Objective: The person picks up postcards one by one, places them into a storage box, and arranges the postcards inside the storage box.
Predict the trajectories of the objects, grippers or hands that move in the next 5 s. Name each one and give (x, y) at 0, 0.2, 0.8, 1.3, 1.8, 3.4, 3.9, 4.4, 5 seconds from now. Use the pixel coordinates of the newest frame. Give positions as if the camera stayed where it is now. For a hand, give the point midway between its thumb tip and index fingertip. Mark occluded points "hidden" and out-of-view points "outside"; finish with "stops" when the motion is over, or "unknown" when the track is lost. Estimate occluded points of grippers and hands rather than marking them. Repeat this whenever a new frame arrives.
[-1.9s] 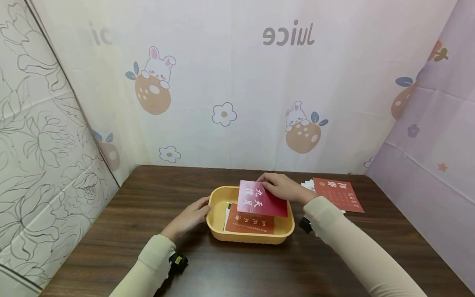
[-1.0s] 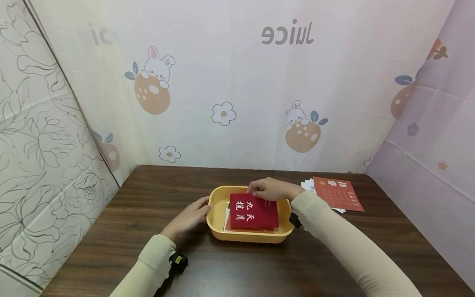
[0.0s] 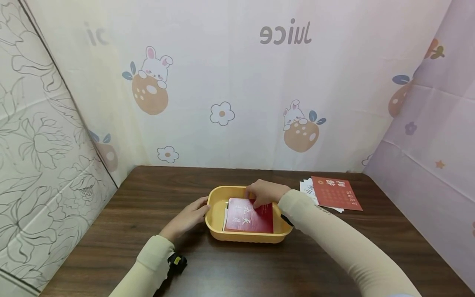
right hand: (256, 207) (256, 208) (256, 211) (260, 207) (276, 191) (342, 191) (339, 196) (340, 197) (343, 194)

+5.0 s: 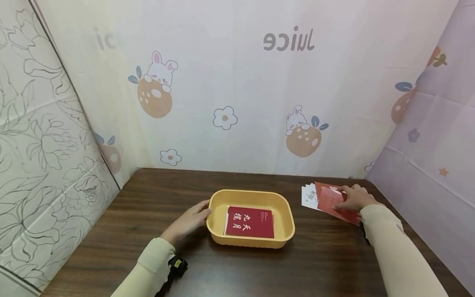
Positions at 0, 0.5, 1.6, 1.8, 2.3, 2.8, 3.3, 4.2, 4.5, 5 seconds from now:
red postcard with small gold pattern: (339, 205) (339, 203) (320, 190) (315, 188) (304, 191) (289, 197) (270, 200) (255, 208) (254, 212) (251, 216)
right hand: (345, 199) (349, 188) (329, 175) (323, 173) (309, 176) (294, 181) (277, 185) (261, 196) (260, 199) (259, 208)

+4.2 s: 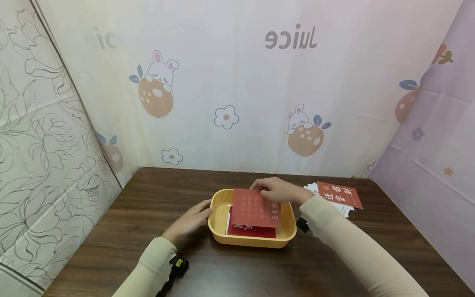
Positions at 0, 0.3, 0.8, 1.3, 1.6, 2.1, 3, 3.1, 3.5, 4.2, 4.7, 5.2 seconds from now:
red postcard with small gold pattern: (256, 208) (256, 211) (253, 216) (251, 220) stops
right hand: (263, 195) (262, 198) (261, 207) (261, 211) (261, 212) (261, 216) (277, 193) (283, 189) (308, 187) (351, 198) (360, 202) (360, 202)

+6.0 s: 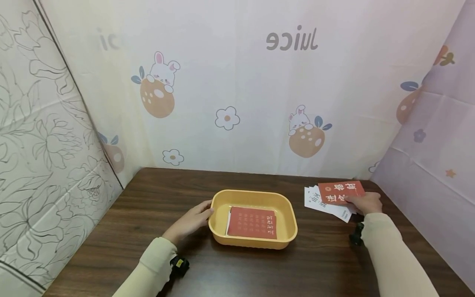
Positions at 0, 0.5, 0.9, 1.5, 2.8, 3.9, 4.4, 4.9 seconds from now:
orange-red postcard with large white characters: (342, 193) (338, 185) (332, 184) (319, 180) (282, 189) (260, 211) (255, 216) (254, 222)
right hand: (366, 198) (359, 186) (355, 181) (338, 167) (286, 172) (258, 197) (256, 205) (257, 213)

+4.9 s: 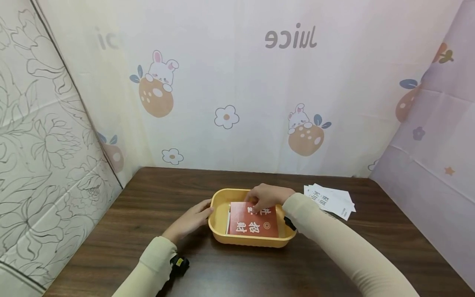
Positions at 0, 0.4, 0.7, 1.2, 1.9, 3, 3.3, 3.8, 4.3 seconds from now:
right hand: (256, 211) (258, 214) (258, 215) (262, 204) (284, 190) (325, 190) (330, 193) (341, 198) (342, 198)

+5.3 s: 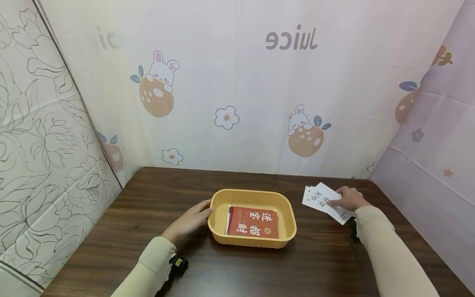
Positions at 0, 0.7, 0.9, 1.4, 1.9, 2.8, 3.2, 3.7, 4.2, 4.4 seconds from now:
white postcard with dark characters: (330, 203) (329, 197) (328, 196) (323, 194) (316, 191) (293, 193) (281, 196) (268, 201) (260, 206) (257, 209)
right hand: (343, 199) (344, 186) (344, 185) (336, 182) (327, 178) (301, 180) (288, 183) (276, 187) (266, 193) (263, 195)

